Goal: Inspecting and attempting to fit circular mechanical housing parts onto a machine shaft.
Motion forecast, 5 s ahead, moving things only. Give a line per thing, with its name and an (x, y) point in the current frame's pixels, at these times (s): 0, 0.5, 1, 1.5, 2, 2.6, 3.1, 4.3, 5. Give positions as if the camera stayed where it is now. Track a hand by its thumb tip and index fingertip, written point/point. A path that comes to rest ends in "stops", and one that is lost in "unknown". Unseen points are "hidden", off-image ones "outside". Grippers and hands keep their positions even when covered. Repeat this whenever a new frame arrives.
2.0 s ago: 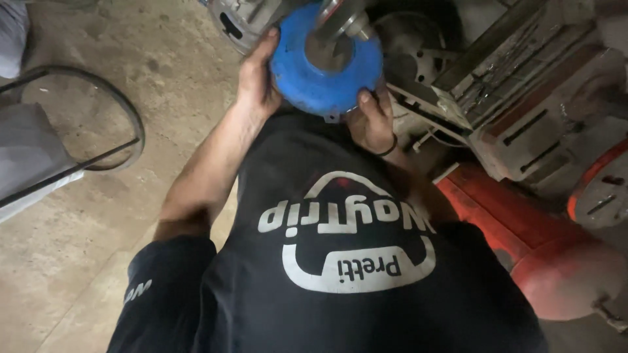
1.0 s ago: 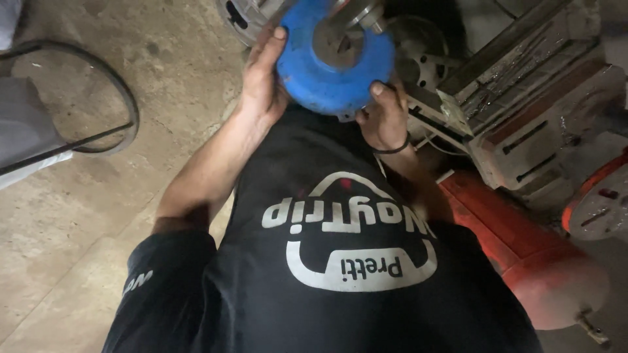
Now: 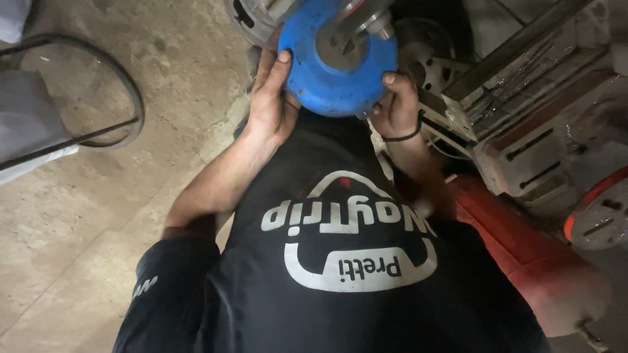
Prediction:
blue round metal housing cover: (338, 55) (319, 67) (330, 84) (341, 54) (329, 46) (317, 68) (325, 71) (336, 72) (311, 89)
left hand: (281, 55)/(281, 22) (252, 78)/(275, 56) (287, 39)/(308, 42) (281, 9)/(312, 7) (259, 39)/(284, 51) (271, 71)/(273, 50) (310, 96)/(284, 57) (343, 116)/(319, 74) (297, 149)/(277, 105)
right hand: (388, 74)/(370, 57) (377, 72)/(353, 41) (358, 123)/(370, 81) (377, 93)/(377, 86) (384, 54)/(376, 61) (352, 96)/(353, 52) (370, 81)/(355, 45) (373, 82)/(349, 68) (357, 102)/(332, 59)

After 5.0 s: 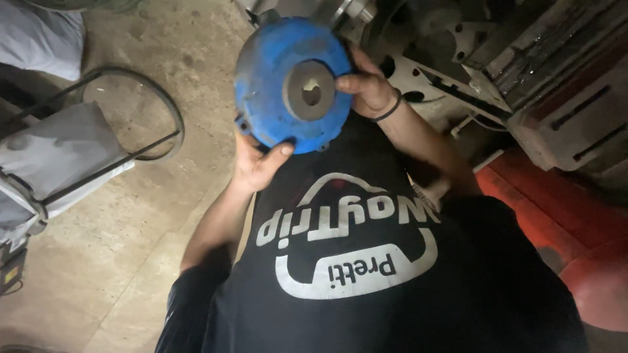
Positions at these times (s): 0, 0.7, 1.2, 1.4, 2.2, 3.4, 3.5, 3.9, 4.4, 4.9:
blue round metal housing cover: (294, 85) (358, 60) (318, 64) (348, 61) (350, 59) (332, 83) (334, 81) (339, 65) (339, 74) (340, 63)
left hand: (289, 148)/(264, 107) (327, 85)/(319, 41) (286, 98)/(278, 56) (312, 80)/(312, 39) (309, 65)/(314, 23) (300, 82)/(308, 54) (298, 94)/(302, 52) (313, 101)/(296, 39) (312, 107)/(290, 42) (307, 86)/(298, 21)
right hand: (341, 91)/(314, 50) (397, 75)/(382, 47) (364, 73)/(356, 43) (391, 78)/(384, 46) (390, 73)/(377, 45) (368, 67)/(361, 37) (370, 71)/(363, 39) (388, 53)/(371, 28) (385, 59)/(363, 45) (387, 55)/(365, 39)

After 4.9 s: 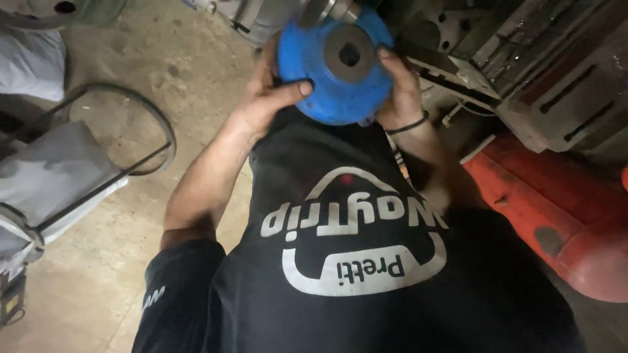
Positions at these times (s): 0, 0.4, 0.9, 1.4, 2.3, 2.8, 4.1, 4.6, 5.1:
blue round metal housing cover: (336, 64) (338, 67) (328, 52) (328, 46) (330, 74) (334, 55) (345, 69) (331, 57) (315, 46)
left hand: (305, 90)/(291, 25) (302, 85)/(291, 20) (279, 47)/(293, 12) outside/(288, 7) (271, 25)/(285, 35) (310, 88)/(283, 26) (254, 26)/(316, 6) (251, 9)/outside (262, 29)/(279, 2)
right hand: (383, 53)/(359, 38) (383, 59)/(358, 47) (379, 68)/(362, 46) (376, 66)/(363, 42) (371, 62)/(357, 35) (385, 39)/(355, 31) (392, 68)/(364, 46) (388, 62)/(361, 40) (364, 45)/(347, 26)

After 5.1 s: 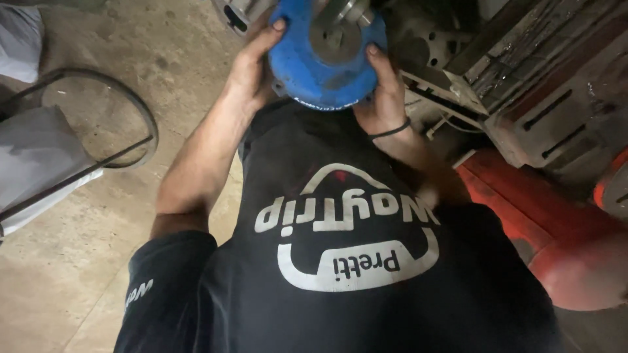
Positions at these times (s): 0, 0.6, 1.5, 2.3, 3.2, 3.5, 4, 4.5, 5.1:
blue round metal housing cover: (328, 50) (302, 52) (320, 44) (302, 73) (323, 70) (326, 69) (327, 68) (332, 61) (297, 72)
left hand: (280, 28)/(296, 4) (246, 55)/(253, 24) (265, 45)/(272, 15) (285, 78)/(280, 50) (321, 65)/(312, 32) (324, 63)/(315, 28) (325, 77)/(303, 28) (333, 55)/(313, 10) (291, 73)/(287, 41)
right hand: (377, 53)/(359, 35) (391, 20)/(340, 6) (387, 16)/(350, 8) (343, 70)/(333, 43) (374, 71)/(362, 47) (378, 70)/(365, 47) (367, 26)/(341, 10) (374, 22)/(343, 9) (319, 87)/(313, 55)

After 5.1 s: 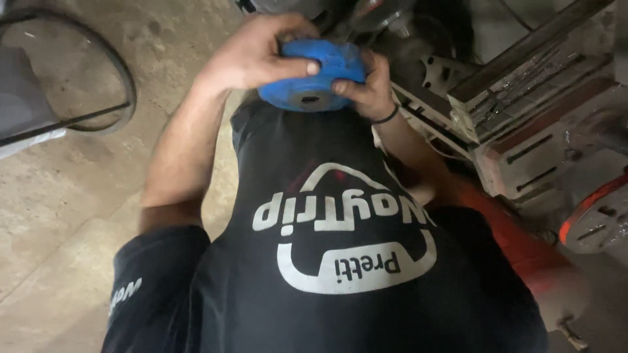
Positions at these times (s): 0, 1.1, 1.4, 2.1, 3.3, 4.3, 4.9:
blue round metal housing cover: (314, 75) (322, 66) (336, 68) (312, 71) (349, 84) (361, 75) (340, 72)
left hand: (311, 76)/(310, 43) (318, 57)/(319, 22) (343, 60)/(347, 19) (298, 61)/(293, 26) (343, 65)/(342, 35) (313, 13)/(338, 16) (277, 22)/(304, 15)
right hand: (333, 94)/(330, 61) (357, 85)/(350, 60) (371, 90)/(361, 58) (351, 73)/(346, 40) (388, 80)/(376, 54) (406, 73)/(390, 57) (383, 65)/(358, 48)

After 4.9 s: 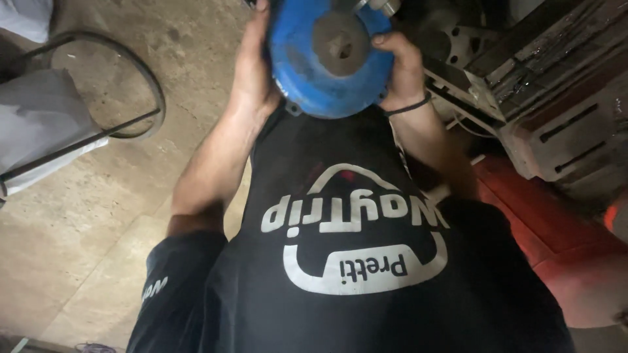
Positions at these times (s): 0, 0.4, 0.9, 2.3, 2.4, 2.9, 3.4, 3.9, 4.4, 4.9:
blue round metal housing cover: (332, 55) (352, 72) (349, 65) (336, 59) (335, 59) (298, 81) (305, 70) (297, 47) (292, 42) (295, 50)
left hand: (257, 10)/outside (296, 19)/(332, 24) (339, 87)/(327, 28) (323, 59)/(319, 11) (320, 56)/(314, 7) (288, 97)/(288, 48) (275, 109)/(276, 61) (275, 55)/(262, 36) (269, 50)/(255, 33) (266, 57)/(254, 45)
right hand: (379, 41)/(351, 26) (403, 76)/(385, 49) (398, 21)/(361, 10) (386, 67)/(374, 34) (383, 64)/(373, 34) (356, 88)/(350, 64) (351, 84)/(359, 45) (334, 47)/(331, 20) (330, 38)/(322, 8) (328, 47)/(323, 25)

